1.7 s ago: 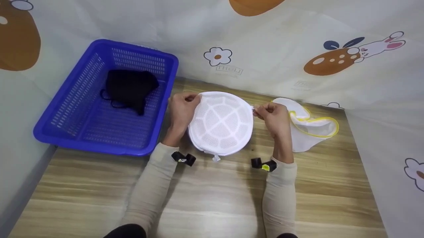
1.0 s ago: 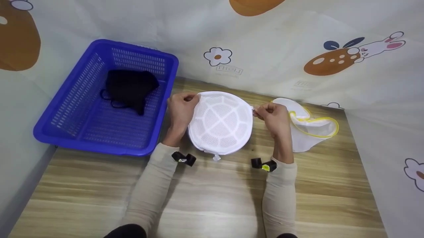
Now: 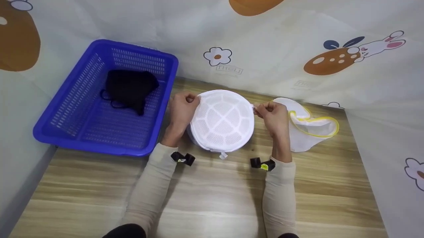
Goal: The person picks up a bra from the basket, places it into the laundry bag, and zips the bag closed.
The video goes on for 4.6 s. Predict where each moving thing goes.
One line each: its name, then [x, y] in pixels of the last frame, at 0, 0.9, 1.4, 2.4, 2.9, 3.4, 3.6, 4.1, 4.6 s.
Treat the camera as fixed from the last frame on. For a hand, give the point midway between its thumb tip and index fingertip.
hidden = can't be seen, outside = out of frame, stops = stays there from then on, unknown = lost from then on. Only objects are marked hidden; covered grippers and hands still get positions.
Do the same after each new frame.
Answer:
left hand: [196, 99] [206, 101] [207, 104] [205, 103] [203, 102] stops

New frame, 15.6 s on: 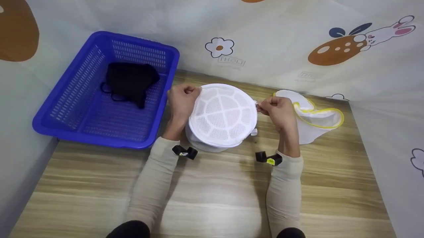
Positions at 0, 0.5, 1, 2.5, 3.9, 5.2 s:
white round mesh laundry bag: [223, 117] [223, 117] [226, 118] [229, 127] [227, 125] [226, 124]
left hand: [196, 92] [196, 92] [203, 92] [211, 101] [207, 98] [205, 97]

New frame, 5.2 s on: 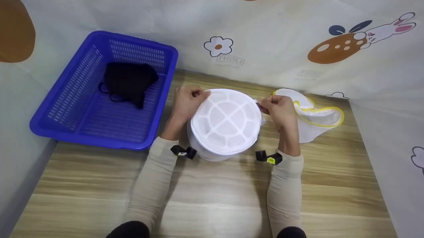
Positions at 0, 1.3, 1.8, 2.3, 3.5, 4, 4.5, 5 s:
left hand: [204, 96] [200, 94] [199, 93] [208, 95] [214, 103] [212, 102] stops

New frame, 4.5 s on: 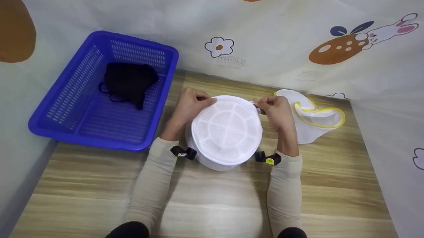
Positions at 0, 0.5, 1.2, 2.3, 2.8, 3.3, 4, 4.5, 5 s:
white round mesh laundry bag: [225, 132] [225, 131] [223, 131] [220, 128] [219, 126] [224, 123] [221, 105] [218, 96] [219, 95]
left hand: [211, 102] [210, 101] [209, 101] [204, 96] [203, 94] [206, 94] [194, 86] [190, 84] [190, 84]
right hand: [254, 106] [257, 106] [256, 108] [255, 107] [253, 107] [256, 101] [265, 99] [300, 99] [326, 111]

